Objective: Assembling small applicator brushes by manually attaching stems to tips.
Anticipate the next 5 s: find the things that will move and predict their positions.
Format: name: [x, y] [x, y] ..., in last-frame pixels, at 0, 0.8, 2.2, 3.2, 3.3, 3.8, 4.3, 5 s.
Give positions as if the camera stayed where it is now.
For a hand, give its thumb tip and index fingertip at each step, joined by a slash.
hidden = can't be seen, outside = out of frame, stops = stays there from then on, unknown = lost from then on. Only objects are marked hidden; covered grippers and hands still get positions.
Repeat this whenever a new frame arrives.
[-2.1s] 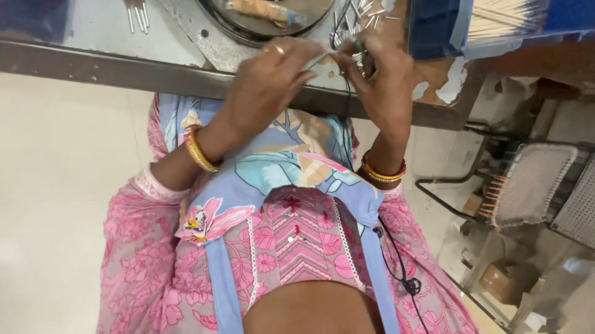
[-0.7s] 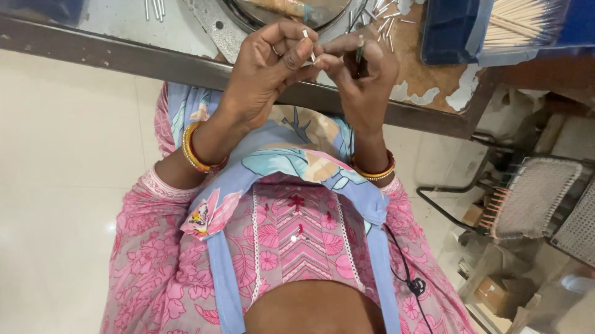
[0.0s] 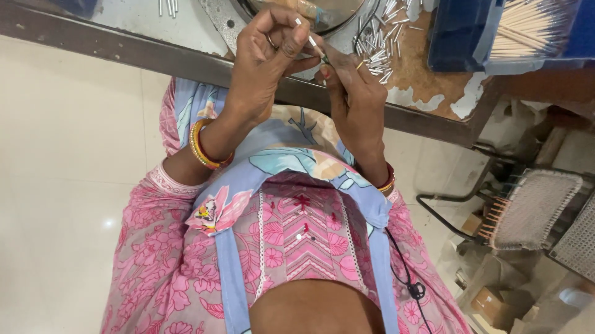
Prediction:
green pointed stick tool: [324, 58] [363, 37] [411, 33] [367, 65] [363, 72] [389, 50] [374, 66] [370, 64]
small brush tip with silver ferrule: [306, 33] [326, 48] [161, 15] [163, 4] stops
small brush tip with silver ferrule: hidden hidden hidden [333, 46] [331, 51] [352, 60] [337, 54] [324, 45]
left hand: [300, 32]/[301, 26] [316, 57]/[322, 50] [153, 11]/[142, 16] [321, 54]/[330, 48] [324, 55]/[331, 54] [347, 56]/[345, 57] [324, 39]/[328, 39] [319, 43]/[321, 41]
right hand: [328, 69]/[323, 46] [335, 41]/[331, 36] [397, 30]/[406, 22] [336, 63]/[342, 61] [336, 66]/[342, 65] [379, 48]/[373, 43] [350, 62]/[353, 59] [332, 58]/[340, 45]

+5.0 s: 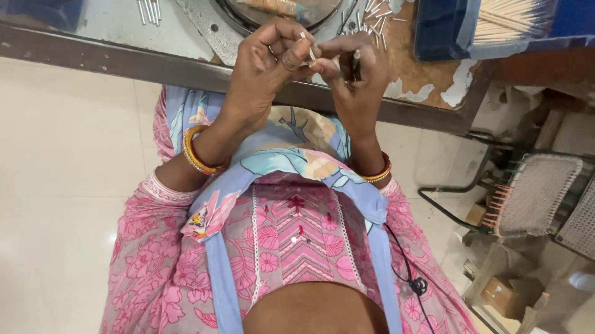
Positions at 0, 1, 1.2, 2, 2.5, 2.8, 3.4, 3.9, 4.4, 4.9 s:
green pointed stick tool: [356, 63] [317, 61] [323, 63] [356, 39] [329, 73] [331, 69] [345, 74] [357, 79] [330, 103] [341, 55]
small brush tip with silver ferrule: [308, 47] [305, 50] [297, 38] [306, 52] [295, 40] [282, 38] [147, 21] [136, 21] stops
small brush tip with silver ferrule: hidden hidden hidden hidden hidden hidden hidden [325, 68] [289, 47] [293, 52]
left hand: [304, 46]/[306, 44] [304, 53]/[305, 46] [300, 51]/[302, 45] [300, 61]/[310, 54] [293, 53]/[297, 43] [280, 43]/[268, 39] [144, 27]/[135, 35] [309, 77]/[319, 59] [287, 47]/[291, 43] [291, 53]/[292, 46]
right hand: [318, 59]/[325, 46] [320, 70]/[317, 57] [329, 68]/[326, 58] [329, 40]/[320, 41] [301, 65]/[301, 70] [316, 58]/[310, 71] [408, 44]/[416, 32] [334, 66]/[339, 58] [341, 63]/[321, 71] [307, 62]/[315, 56]

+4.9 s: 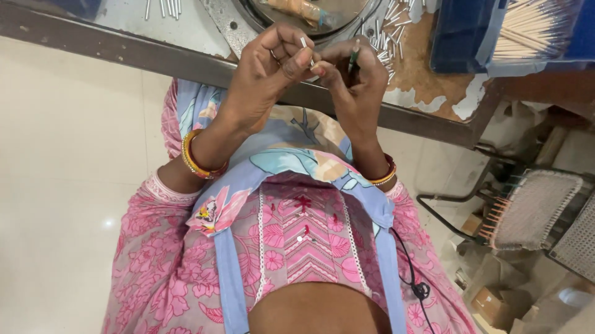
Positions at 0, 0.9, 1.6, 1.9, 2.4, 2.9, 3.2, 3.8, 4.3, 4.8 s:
green pointed stick tool: [353, 58] [314, 65] [352, 41] [349, 50] [352, 51] [333, 73] [407, 38] [382, 43] [368, 54] [322, 56]
small brush tip with silver ferrule: [308, 52] [290, 46] [310, 54] [314, 61] [305, 44] [283, 40] [153, 14] stops
small brush tip with silver ferrule: hidden hidden hidden hidden hidden hidden hidden [355, 35] [309, 48] [294, 44]
left hand: [304, 53]/[305, 45] [292, 46]/[295, 39] [298, 61]/[309, 55] [301, 69]/[312, 61] [295, 62]/[307, 58] [273, 46]/[266, 42] [152, 30]/[143, 34] [287, 65]/[287, 46] [308, 57]/[312, 48] [294, 45]/[300, 44]
right hand: [319, 62]/[327, 57] [318, 76]/[318, 61] [325, 43]/[321, 37] [322, 50]/[322, 49] [331, 50]/[321, 51] [311, 69]/[310, 74] [394, 40]/[403, 35] [361, 37]/[369, 29] [346, 53]/[335, 50] [322, 68]/[318, 43]

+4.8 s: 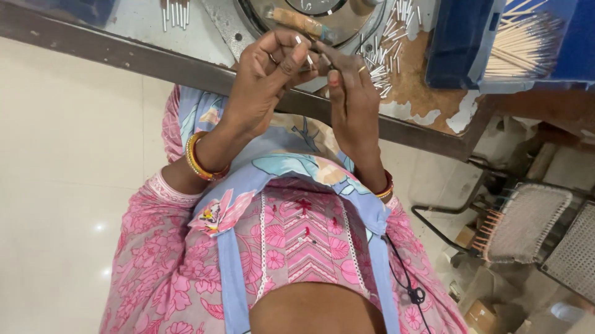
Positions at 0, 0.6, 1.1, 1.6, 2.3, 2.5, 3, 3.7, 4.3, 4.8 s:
green pointed stick tool: [328, 62] [318, 71] [361, 61] [361, 52] [327, 82] [363, 78] [408, 69] [363, 84] [330, 69] [328, 72]
small brush tip with silver ferrule: [304, 50] [301, 52] [314, 58] [321, 66] [299, 54] [195, 15] [179, 6] stops
small brush tip with silver ferrule: hidden hidden hidden hidden hidden hidden hidden [326, 57] [315, 43] [316, 52]
left hand: [301, 51]/[307, 50] [299, 52]/[301, 48] [301, 63]/[314, 57] [307, 74]/[319, 66] [284, 57]/[280, 52] [188, 21]/[176, 22] [171, 11]/[160, 6] [315, 58]/[320, 55] [307, 46]/[308, 42] [309, 52]/[311, 44]
right hand: [328, 74]/[324, 49] [324, 82]/[323, 63] [335, 60]/[331, 53] [332, 56]/[329, 56] [307, 75]/[304, 82] [350, 64]/[355, 61] [406, 69]/[418, 67] [327, 79]/[337, 75] [333, 77]/[329, 57] [331, 78]/[329, 60]

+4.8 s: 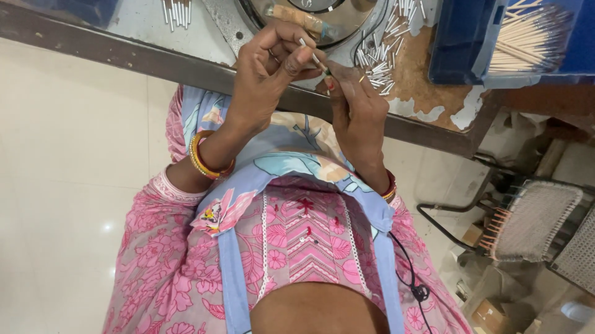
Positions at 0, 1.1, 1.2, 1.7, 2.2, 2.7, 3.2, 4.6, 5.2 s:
green pointed stick tool: [325, 71] [362, 57] [360, 55] [348, 75] [372, 72] [395, 70] [417, 67] hidden [379, 98]
small brush tip with silver ferrule: [310, 51] [326, 73] [328, 70] [319, 45] [147, 9] [183, 18] [177, 16] stops
small brush tip with silver ferrule: hidden hidden hidden hidden hidden hidden [401, 53] [329, 62] [330, 79]
left hand: [305, 52]/[307, 43] [314, 81]/[317, 75] [314, 78]/[319, 72] [309, 57]/[307, 51] [150, 21]/[140, 20] [191, 20]/[186, 14] [308, 64]/[309, 46] [325, 58]/[331, 54] [330, 82]/[330, 73]
right hand: [328, 78]/[326, 59] [331, 60]/[326, 62] [336, 56]/[323, 62] [323, 66]/[321, 75] [421, 54]/[421, 51] [395, 63]/[405, 58] [398, 52]/[404, 46] [403, 58]/[391, 49] [329, 88]/[354, 87]

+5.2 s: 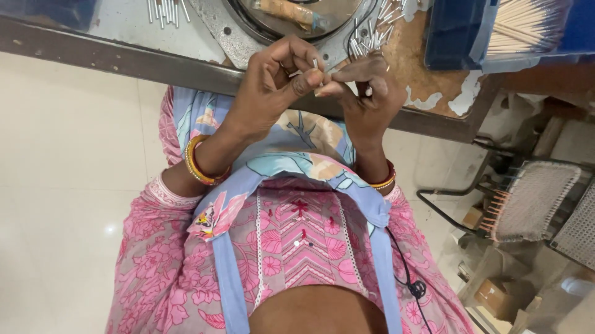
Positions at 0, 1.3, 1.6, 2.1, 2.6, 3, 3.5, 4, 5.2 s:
green pointed stick tool: [369, 91] [344, 110] [346, 78] [315, 61] [306, 59] [309, 61] [343, 44] [349, 34] [335, 63]
small brush tip with silver ferrule: [317, 72] [311, 63] [310, 59] [282, 36] [280, 35] [285, 41] [294, 41] [310, 62] [300, 40]
left hand: [316, 76]/[316, 66] [312, 72]/[309, 60] [309, 67]/[305, 55] [278, 36]/[279, 32] [280, 36]/[279, 30] [285, 46]/[283, 34] [285, 43]/[286, 33] [305, 71]/[306, 67] [302, 55]/[303, 51]
right hand: [316, 82]/[342, 80] [319, 73]/[334, 68] [318, 69]/[334, 59] [325, 77]/[317, 47] [322, 79]/[309, 48] [319, 79]/[314, 55] [338, 59]/[333, 51] [315, 55]/[316, 53] [312, 65]/[306, 76]

